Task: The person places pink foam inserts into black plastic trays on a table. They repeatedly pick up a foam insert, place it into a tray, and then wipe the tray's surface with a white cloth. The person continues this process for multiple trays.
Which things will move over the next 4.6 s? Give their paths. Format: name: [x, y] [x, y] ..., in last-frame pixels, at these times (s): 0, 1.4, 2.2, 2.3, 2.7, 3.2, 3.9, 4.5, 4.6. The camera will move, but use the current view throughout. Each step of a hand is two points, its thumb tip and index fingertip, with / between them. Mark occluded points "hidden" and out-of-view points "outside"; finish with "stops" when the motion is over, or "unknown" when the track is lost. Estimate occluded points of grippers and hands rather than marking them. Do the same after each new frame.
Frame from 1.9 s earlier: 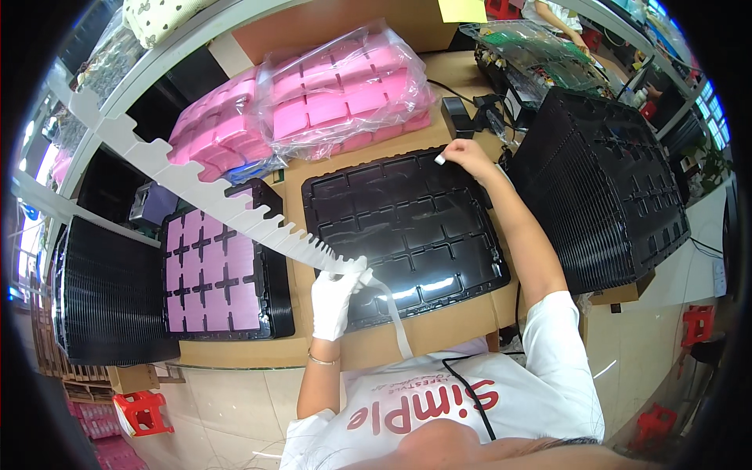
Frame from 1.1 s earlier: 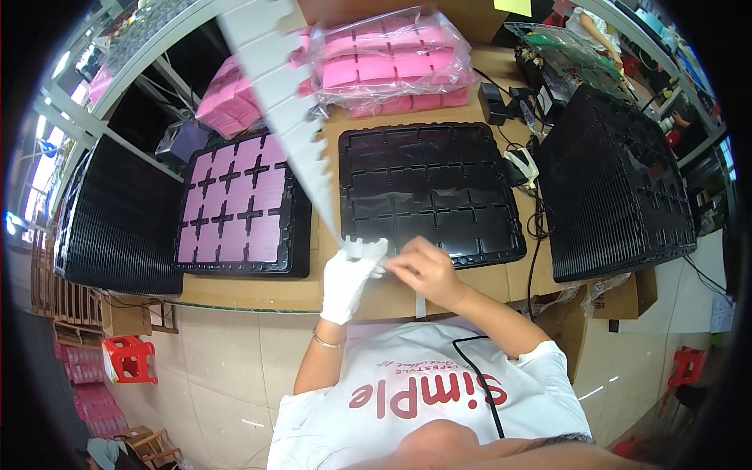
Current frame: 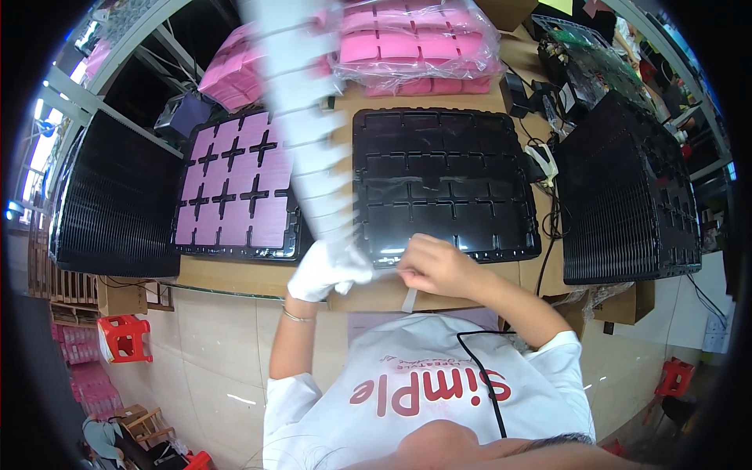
long white notched strip of adhesive tabs: [311, 153] [322, 134] [317, 135] [319, 135] [328, 137] [317, 101] [362, 117] [350, 117] [355, 118]
small white adhesive tab: hidden hidden hidden hidden hidden hidden [471, 262] [513, 236] [512, 236]
left hand: [362, 275]/[363, 266] [367, 242]/[374, 248] [363, 243]/[372, 246] [363, 243]/[372, 246] [365, 241]/[372, 240] [418, 238]/[420, 233] [464, 245]/[457, 242] [459, 248]/[449, 246] [462, 248]/[449, 250]
right hand: [404, 275]/[408, 269] [388, 241]/[391, 242] [409, 252]/[398, 250] [408, 252]/[400, 251] [386, 233]/[389, 231] [432, 256]/[436, 254] [482, 264]/[485, 263] [513, 233]/[519, 230] [513, 233]/[519, 230]

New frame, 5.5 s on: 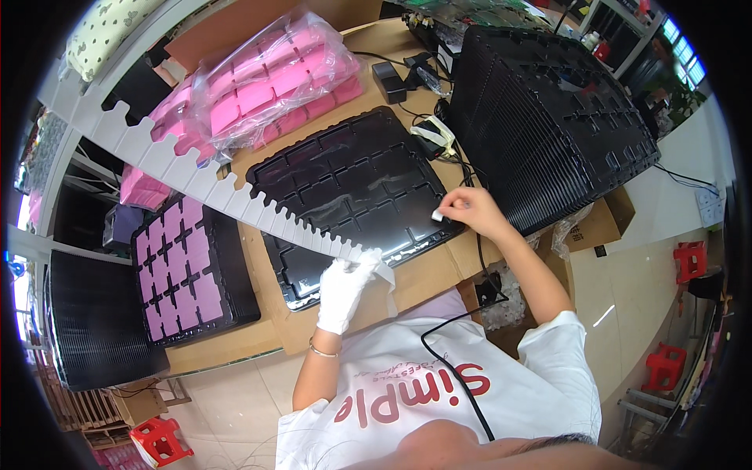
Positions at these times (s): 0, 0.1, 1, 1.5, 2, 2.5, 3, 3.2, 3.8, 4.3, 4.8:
long white notched strip of adhesive tabs: [217, 194] [210, 204] [119, 269] [147, 233] stops
pink foam insert sheet: hidden hidden hidden [261, 88] [238, 84] [270, 125] [266, 135] [269, 131] [345, 184] [345, 202] [346, 202]
small white adhesive tab: [437, 215] [479, 251] hidden hidden hidden hidden hidden hidden hidden hidden hidden
left hand: [375, 257]/[369, 258] [370, 268]/[363, 264] [320, 342]/[315, 335] [251, 337]/[284, 331] [243, 161]/[272, 146] [231, 174]/[239, 175] [226, 187]/[232, 183] [225, 192]/[232, 187] [298, 267]/[291, 288] [296, 270]/[292, 293] [263, 245]/[245, 243]
right hand: [446, 219]/[447, 216] [479, 247]/[484, 245] [335, 143]/[330, 136] [298, 93]/[296, 87] [247, 39]/[255, 37] [344, 103]/[337, 114] [296, 126]/[276, 132] [304, 115]/[282, 116] [427, 187]/[434, 169] [421, 189]/[434, 179] [423, 163]/[426, 144]

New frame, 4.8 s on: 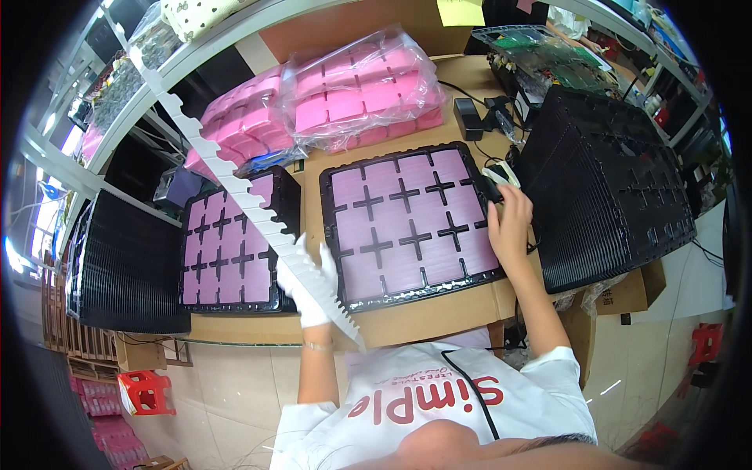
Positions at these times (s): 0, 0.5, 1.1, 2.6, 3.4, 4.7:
black plastic tray: [411, 226] [411, 226] [409, 226] [237, 245] [227, 251] [227, 246]
pink foam insert sheet: [410, 223] [410, 223] [409, 223] [231, 244] [225, 249] [224, 246]
left hand: [325, 244]/[308, 238] [360, 193]/[345, 180] [358, 308]/[357, 295] [167, 285]/[169, 279] [289, 296]/[283, 260] [354, 273]/[355, 269]
right hand: [488, 204]/[495, 186] [441, 173]/[445, 156] [492, 275]/[490, 260] [527, 263]/[517, 230] [484, 270]/[473, 240] [377, 293]/[375, 290]

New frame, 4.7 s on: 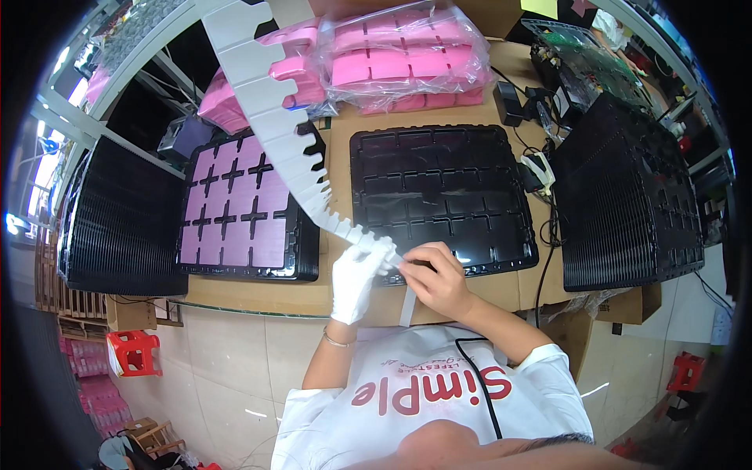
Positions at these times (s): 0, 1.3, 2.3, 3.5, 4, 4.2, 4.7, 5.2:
long white notched strip of adhesive tabs: [288, 153] [309, 125] [302, 123] [316, 119] [320, 111] [315, 112] [298, 113] [304, 113]
small white adhesive tab: [396, 261] [377, 155] [377, 153] hidden hidden hidden hidden hidden
small white adhesive tab: hidden hidden hidden [413, 233] [475, 162] [487, 142] stops
left hand: [384, 245]/[384, 240] [373, 238]/[372, 234] [375, 238]/[372, 231] [405, 220]/[406, 224] [407, 222]/[405, 221] [409, 224]/[406, 223] stops
right hand: [408, 268]/[407, 265] [381, 150]/[383, 145] [378, 147]/[382, 144] [421, 238]/[425, 233] [477, 162]/[480, 161] [487, 139]/[490, 139] stops

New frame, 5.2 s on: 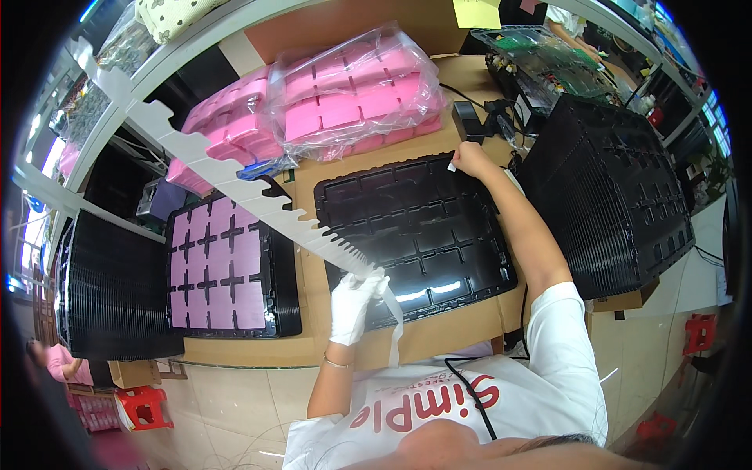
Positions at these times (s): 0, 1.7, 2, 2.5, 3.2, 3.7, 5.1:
long white notched strip of adhesive tabs: [247, 196] [246, 223] [250, 222] [251, 223] [259, 222] [263, 223] [284, 233]
left hand: [379, 274]/[377, 271] [312, 321]/[316, 319] [317, 320]/[319, 318] [319, 320]/[319, 317] [328, 319]/[330, 318] [328, 320]/[330, 317] [419, 293]/[414, 292]
right hand: [453, 164]/[455, 161] [363, 303]/[365, 297] [362, 300]/[364, 290] [360, 300]/[363, 292] [366, 309]/[368, 298] [366, 305]/[368, 297] [452, 312]/[454, 307]

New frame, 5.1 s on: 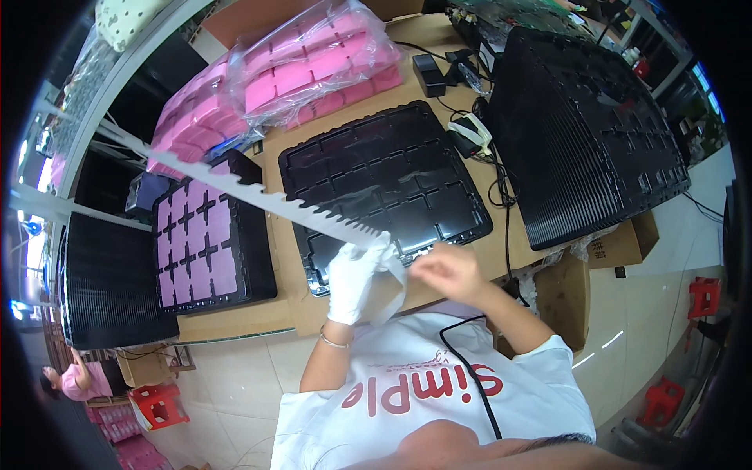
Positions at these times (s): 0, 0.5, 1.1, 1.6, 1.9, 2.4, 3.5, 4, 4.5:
long white notched strip of adhesive tabs: [241, 192] [236, 186] [238, 193] [243, 195] [237, 179] [162, 318] [161, 173] stops
pink foam insert sheet: hidden hidden hidden hidden hidden hidden [298, 69] [296, 59] [295, 89]
left hand: [384, 242]/[381, 243] [371, 242]/[368, 250] [369, 244]/[367, 249] [370, 246]/[366, 248] [368, 247]/[365, 248] [349, 350]/[345, 349] [270, 251]/[268, 248] [330, 121]/[320, 99] [241, 144]/[287, 112]
right hand: [420, 260]/[421, 255] [465, 216]/[472, 213] [466, 215]/[473, 212] [469, 223]/[472, 220] [483, 221]/[486, 220] [556, 304]/[560, 300] [335, 64]/[333, 62] [298, 34]/[302, 30] [333, 82]/[341, 52]

